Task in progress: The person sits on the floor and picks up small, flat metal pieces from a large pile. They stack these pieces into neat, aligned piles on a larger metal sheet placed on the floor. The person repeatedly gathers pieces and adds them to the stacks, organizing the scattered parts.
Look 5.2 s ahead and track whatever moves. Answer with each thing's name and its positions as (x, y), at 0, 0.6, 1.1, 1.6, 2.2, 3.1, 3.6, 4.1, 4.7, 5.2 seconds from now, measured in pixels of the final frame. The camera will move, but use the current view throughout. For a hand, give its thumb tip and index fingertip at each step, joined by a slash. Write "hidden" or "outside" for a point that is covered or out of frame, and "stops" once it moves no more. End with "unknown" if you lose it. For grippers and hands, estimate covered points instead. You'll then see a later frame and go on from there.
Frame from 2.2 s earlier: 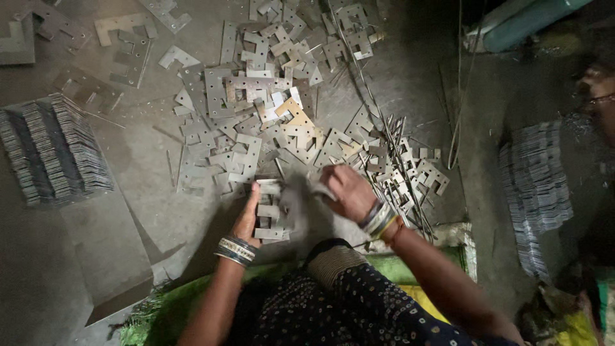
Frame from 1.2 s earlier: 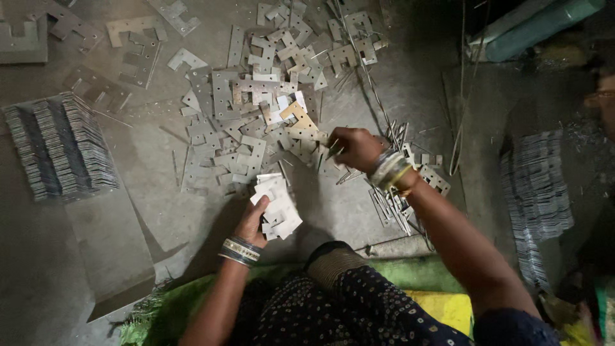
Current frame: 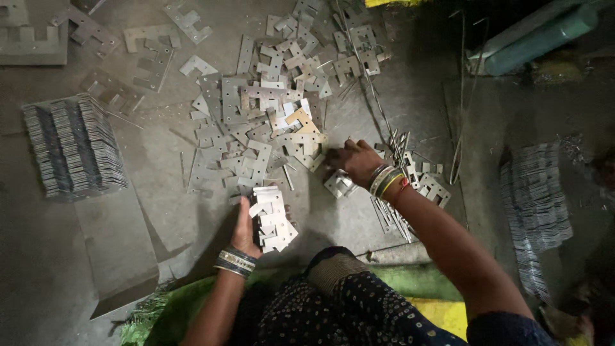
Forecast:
stack of E-shaped metal plates: (272, 219) (270, 211) (265, 216) (260, 221) (256, 222) (256, 219) (258, 220) (261, 213) (256, 216) (252, 225)
copper-tinted E-shaped metal plate: (304, 124) (304, 124) (304, 124) (304, 124) (304, 124) (304, 124) (295, 135) (311, 148) (259, 216) hidden
left hand: (241, 199)/(274, 196) (245, 189)/(278, 193) (244, 202)/(270, 199) (230, 203)/(263, 195) (216, 202)/(256, 192) (238, 202)/(262, 202) (254, 203)/(265, 201) (258, 206)/(260, 193) (245, 205)/(262, 200) (240, 213)/(252, 208)
right hand: (345, 170)/(331, 164) (361, 152)/(357, 146) (359, 160)/(361, 154) (362, 188)/(371, 181) (375, 155)/(381, 150) (309, 168)/(307, 163) (305, 166)/(301, 153) (315, 184)/(306, 171) (315, 166)/(316, 156) (283, 132)/(272, 120)

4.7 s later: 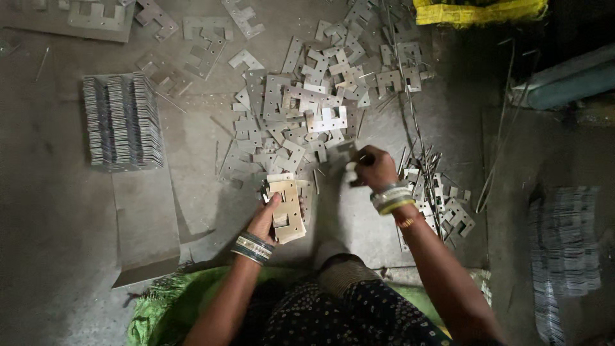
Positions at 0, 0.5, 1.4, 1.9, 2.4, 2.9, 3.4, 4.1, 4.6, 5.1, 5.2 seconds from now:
stack of E-shaped metal plates: (285, 208) (279, 216) (283, 209) (279, 209) (271, 214) (268, 218) (268, 216) (271, 221) (273, 214) (265, 219) (263, 220)
shiny E-shaped metal plate: (327, 119) (316, 113) (289, 199) (280, 199) hidden hidden hidden hidden hidden hidden hidden
left hand: (277, 196)/(293, 194) (271, 203)/(281, 200) (271, 201)/(280, 193) (269, 202)/(278, 196) (252, 197)/(267, 193) (241, 205)/(255, 202) (251, 211)/(260, 202) (239, 205)/(238, 198) (254, 216)/(268, 203) (248, 218)/(255, 204) (247, 221)/(255, 206)
right hand: (350, 169)/(352, 159) (324, 131)/(315, 118) (329, 152)/(327, 137) (328, 144)/(331, 130) (311, 169)/(313, 157) (308, 191)/(293, 176) (309, 186)/(300, 175) (329, 168)/(312, 162) (323, 185)/(327, 178) (298, 180)/(299, 170) (288, 184)/(282, 178)

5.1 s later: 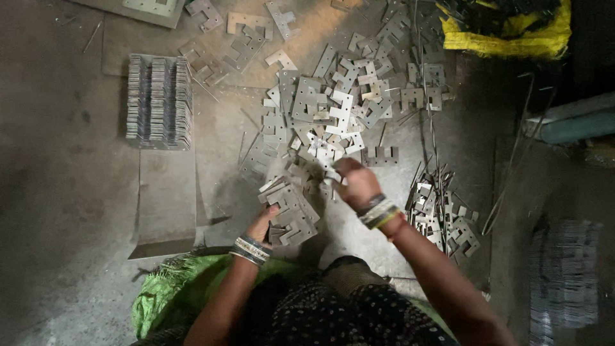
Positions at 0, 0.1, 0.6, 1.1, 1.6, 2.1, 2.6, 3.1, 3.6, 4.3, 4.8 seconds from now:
stack of E-shaped metal plates: (290, 211) (288, 212) (276, 209) (285, 213) (288, 211) (287, 214) (295, 217) (296, 217) (289, 220) (286, 219) (275, 218)
dark brown E-shaped metal plate: (381, 157) (381, 157) (381, 157) (381, 157) (381, 157) (381, 157) (381, 157) (381, 157) (369, 161) (287, 211) (271, 209)
left hand: (275, 207)/(282, 197) (275, 210)/(282, 198) (246, 206)/(271, 204) (265, 208)/(272, 209) (271, 207)/(276, 209) (265, 205)/(279, 205) (281, 204)/(292, 206) (286, 207)/(294, 201) (274, 202)/(290, 205) (271, 214)/(287, 210) (252, 214)/(270, 209)
right hand: (331, 178)/(333, 169) (319, 181)/(314, 175) (321, 172)/(316, 158) (335, 181)/(326, 160) (327, 174)/(325, 158) (348, 181)/(350, 166) (346, 197)/(356, 179) (354, 200)/(359, 185) (383, 169)/(379, 151) (350, 183)/(350, 176) (315, 182)/(328, 168)

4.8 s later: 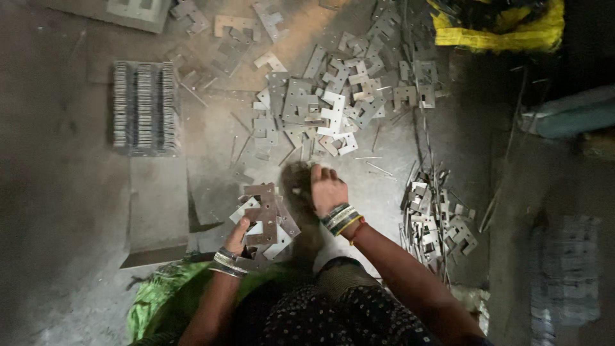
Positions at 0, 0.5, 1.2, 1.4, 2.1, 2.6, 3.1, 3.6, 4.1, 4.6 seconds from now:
stack of E-shaped metal plates: (266, 223) (269, 225) (261, 221) (261, 227) (270, 217) (277, 202) (297, 208) (290, 207) (289, 202) (296, 202)
left hand: (242, 219)/(261, 213) (239, 217)/(259, 215) (235, 219)/(252, 212) (239, 220)/(252, 214) (249, 217)/(264, 210) (272, 196)/(282, 187) (291, 225)/(299, 194) (290, 201)/(285, 184) (267, 172)/(278, 157) (269, 170)/(288, 163)
right hand: (305, 186)/(319, 171) (310, 211)/(315, 195) (302, 234)/(310, 221) (364, 198)/(372, 194) (425, 173)/(428, 172) (283, 205)/(292, 180) (283, 226)/(307, 187) (293, 228)/(315, 191) (285, 228)/(311, 183) (290, 226)/(326, 183)

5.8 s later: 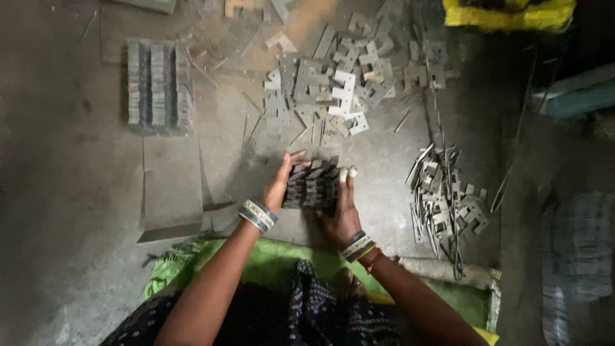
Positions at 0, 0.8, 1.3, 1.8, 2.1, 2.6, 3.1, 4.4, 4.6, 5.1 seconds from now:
left hand: (284, 156)/(306, 155) (307, 179)/(309, 160) (304, 180)/(310, 160) (296, 171)/(302, 158) (284, 161)/(296, 145) (288, 164)/(300, 150) (288, 162)/(303, 151) (292, 167)/(303, 154) (293, 168)/(304, 156) (306, 188)/(296, 170)
right hand: (318, 214)/(341, 176) (323, 215)/(333, 183) (321, 212)/(333, 179) (315, 214)/(339, 164) (314, 217)/(335, 171) (311, 228)/(319, 192) (319, 212)/(335, 172) (306, 217)/(336, 170) (317, 215)/(340, 164) (324, 212)/(322, 175)

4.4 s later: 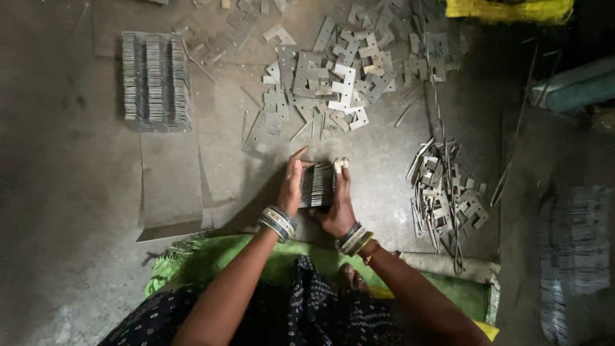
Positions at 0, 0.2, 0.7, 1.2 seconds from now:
stack of E-shaped metal plates: (317, 185) (323, 182) (314, 183) (278, 159)
left hand: (295, 157)/(306, 144) (296, 158)/(307, 147) (309, 178)/(299, 161) (269, 151)/(262, 127)
right hand: (308, 209)/(340, 161) (320, 207)/(344, 155) (327, 203)/(326, 166) (287, 182)/(288, 145)

